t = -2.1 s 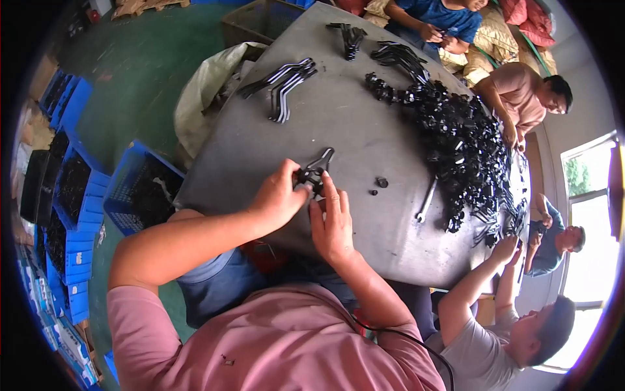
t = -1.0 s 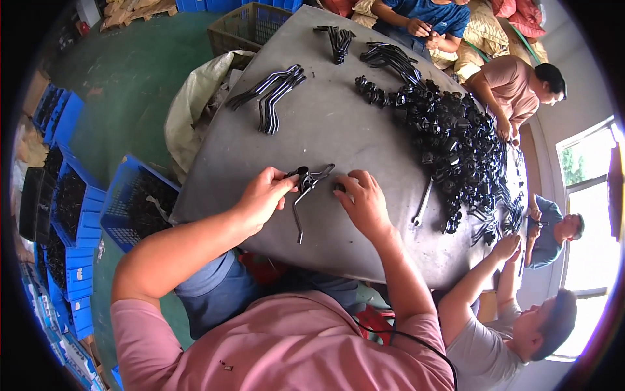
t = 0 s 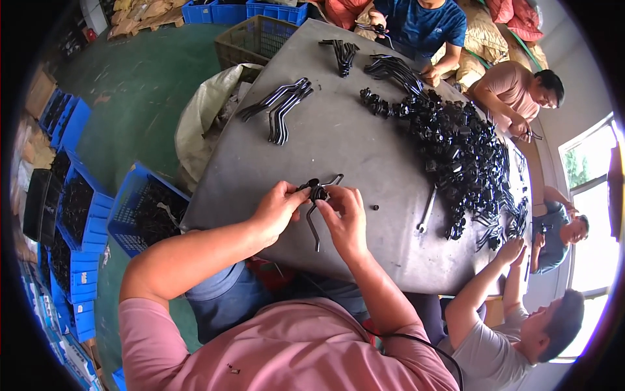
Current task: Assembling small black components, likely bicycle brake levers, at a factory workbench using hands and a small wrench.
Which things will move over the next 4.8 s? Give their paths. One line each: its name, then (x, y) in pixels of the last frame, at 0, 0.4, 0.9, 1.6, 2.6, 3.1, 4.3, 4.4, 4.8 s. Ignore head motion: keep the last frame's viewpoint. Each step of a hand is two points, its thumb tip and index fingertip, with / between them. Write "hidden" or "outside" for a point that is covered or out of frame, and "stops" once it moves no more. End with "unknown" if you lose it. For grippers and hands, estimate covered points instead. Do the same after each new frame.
silver wrench: (428, 208) (428, 208) (428, 208) (428, 208) (428, 208) (428, 208) (353, 238) (354, 233) (354, 177)
small black nut: (375, 207) (374, 205) (327, 200) hidden hidden hidden hidden hidden hidden
left hand: (308, 189)/(301, 193) (306, 188)/(301, 191) (309, 190)/(302, 193) (314, 194)/(302, 196) (312, 193)/(304, 193) (310, 199)/(301, 189) (304, 213)/(298, 188) stops
right hand: (322, 202)/(329, 189) (374, 211)/(378, 202) (330, 207)/(334, 199) (332, 208)/(333, 200) (327, 206)/(338, 208) (336, 198)/(331, 219) (345, 228)/(350, 222) (345, 224)/(349, 219) (358, 173)/(354, 178)

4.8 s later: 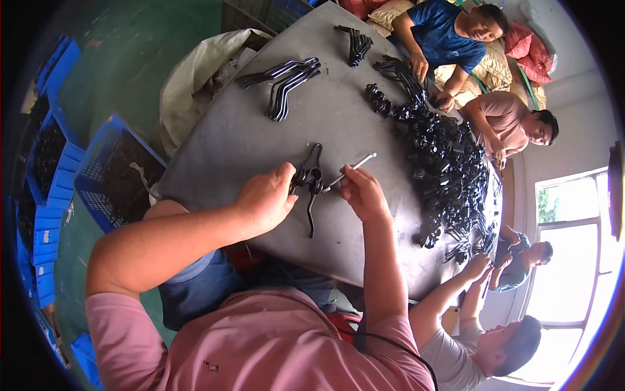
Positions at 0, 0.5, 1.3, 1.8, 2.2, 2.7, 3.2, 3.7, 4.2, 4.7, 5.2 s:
black bent wire frame with clamp: (311, 180) (312, 179) (312, 177) (152, 121) hidden hidden hidden hidden hidden hidden hidden
silver wrench: (350, 171) (342, 224) (355, 156) (395, 195) (405, 211) stops
black bent wire frame: hidden hidden hidden hidden hidden hidden (287, 60) (292, 168) (296, 180) (282, 170) (264, 153)
black metal clamp: hidden hidden hidden hidden hidden hidden hidden hidden (385, 106) (336, 158) (328, 180)
left hand: (291, 198)/(288, 173) (291, 198)/(289, 172) (295, 196)/(291, 176) (146, 139)/(144, 124) (129, 134)/(120, 116) (294, 76)/(284, 58) (284, 56)/(279, 49) (291, 160)/(288, 156) (285, 184)/(288, 159) (268, 165)/(275, 146) (315, 187)/(331, 165)
right hand: (352, 167)/(346, 172) (331, 217)/(338, 211) (344, 160)/(339, 168) (386, 203)/(392, 209) (376, 193)/(386, 183) (362, 184)/(365, 179) (360, 181)/(366, 176) (377, 167)/(384, 162) (374, 116)/(385, 96) (339, 162)/(350, 154) (322, 185)/(337, 178)

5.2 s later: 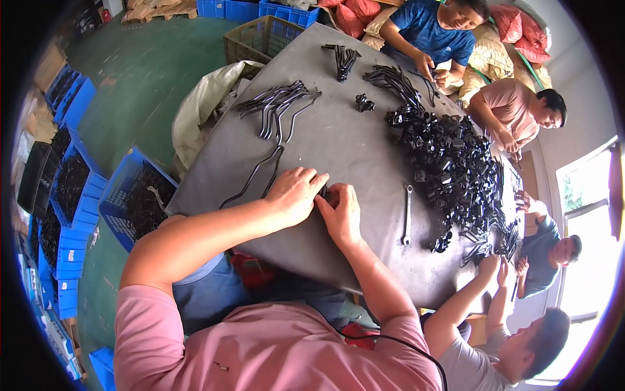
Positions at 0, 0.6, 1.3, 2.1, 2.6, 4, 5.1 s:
black bent wire frame: (262, 174) (262, 174) (262, 174) (262, 174) (262, 174) (276, 178) (301, 198)
black metal clamp: (323, 193) (324, 195) (320, 194) (323, 194) (322, 193) (312, 194) (300, 196)
left hand: (311, 200)/(324, 178) (314, 200)/(325, 182) (312, 198)/(321, 180) (314, 199)/(323, 181) (313, 198)/(322, 180) (264, 185)/(259, 168) (294, 208)/(288, 185)
right hand: (318, 198)/(332, 190) (331, 199)/(335, 200) (330, 204)/(335, 195) (335, 202)/(339, 194) (333, 202)/(338, 193) (321, 202)/(323, 183) (309, 206)/(306, 186)

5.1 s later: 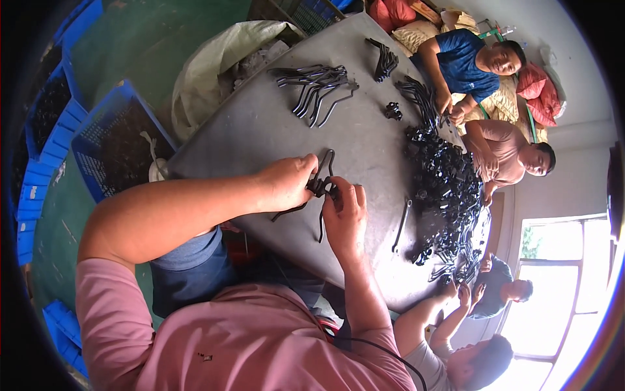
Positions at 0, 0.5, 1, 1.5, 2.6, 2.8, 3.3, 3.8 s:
left hand: (312, 197)/(312, 171) (307, 196)/(308, 178) (314, 202)/(319, 173) (315, 198)/(326, 174) (314, 197)/(326, 172) (315, 196)/(328, 173) (313, 194)/(317, 165) (305, 198)/(304, 174)
right hand: (330, 200)/(335, 179) (330, 198)/(334, 176) (326, 192)/(334, 175) (359, 197)/(369, 188) (332, 191)/(332, 183) (330, 186)/(331, 180) (329, 183)/(337, 179) (318, 210)/(335, 191)

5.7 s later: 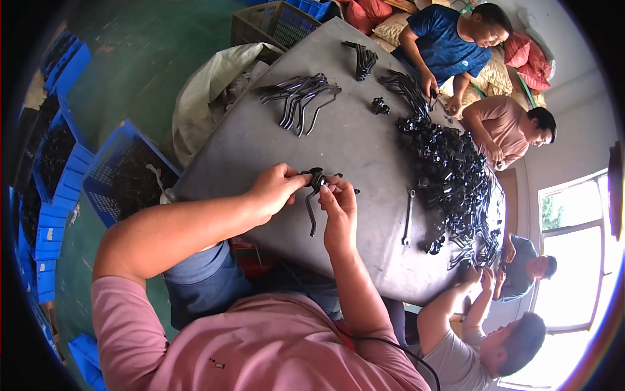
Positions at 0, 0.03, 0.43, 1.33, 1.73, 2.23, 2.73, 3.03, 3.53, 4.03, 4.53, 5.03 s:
silver wrench: (408, 217) (408, 217) (408, 217) (408, 217) (408, 217) (408, 217) (408, 217) (408, 217) (408, 217) (408, 217) (394, 211) (351, 228)
small black nut: (357, 191) (357, 191) (359, 189) (324, 185) hidden hidden hidden hidden hidden hidden hidden hidden
left hand: (309, 177)/(301, 181) (309, 176)/(301, 181) (308, 167)/(299, 168) (310, 175)/(296, 173) (313, 179)/(299, 178) (314, 184)/(301, 178) (312, 181)/(299, 176) (313, 180)/(299, 175) (312, 182)/(299, 175) (307, 185)/(300, 171) (301, 190)/(298, 166) (300, 194)/(295, 172)
right hand: (325, 188)/(328, 179) (331, 188)/(333, 179) (358, 192)/(363, 187) (325, 192)/(330, 187) (327, 192)/(334, 191) (329, 195)/(333, 200) (337, 194)/(332, 201) (341, 190)/(330, 205) (328, 192)/(333, 196) (366, 195)/(371, 198) (391, 210)/(397, 204) (341, 221)/(344, 215)

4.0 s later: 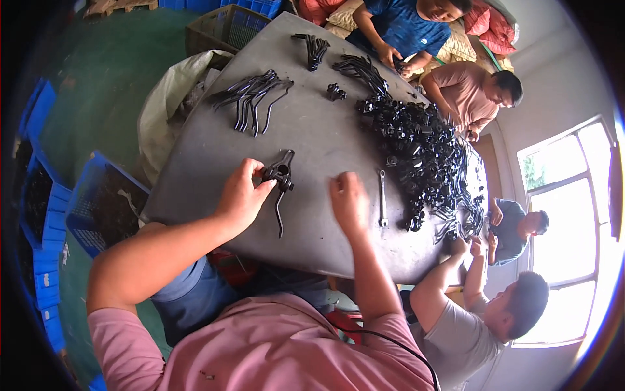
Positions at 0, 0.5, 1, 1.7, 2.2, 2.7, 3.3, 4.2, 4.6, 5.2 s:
silver wrench: (383, 198) (365, 194) (318, 219) (325, 188) (349, 167) (354, 175) (376, 180) (376, 180) (376, 180) hidden
black bent wire frame: (280, 184) (280, 183) (280, 183) (280, 182) (234, 163) hidden hidden hidden hidden hidden
black metal clamp: (279, 175) (277, 174) (278, 175) (279, 175) (231, 151) hidden hidden hidden hidden hidden
black bent wire frame: hidden hidden hidden hidden hidden hidden (271, 94) (261, 165) (272, 173) (274, 171)
bunch of black metal clamps: hidden hidden hidden hidden hidden hidden (430, 176) (436, 174) (413, 161) (358, 159)
left hand: (270, 183)/(260, 170) (265, 189)/(258, 167) (265, 193)/(256, 173) (265, 191)/(260, 172) (218, 168)/(217, 150) (93, 152)/(90, 146) (270, 106)/(266, 89) (256, 181)/(252, 144) (270, 188)/(263, 153) (273, 183)/(263, 149)
right hand: (333, 183)/(339, 185) (363, 193)/(368, 187) (310, 213)/(311, 207) (306, 185)/(305, 184) (344, 174)/(349, 180) (353, 179)/(358, 174) (368, 183)/(367, 179) (453, 175)/(455, 176) (443, 161)/(442, 167) (370, 146)/(396, 149)

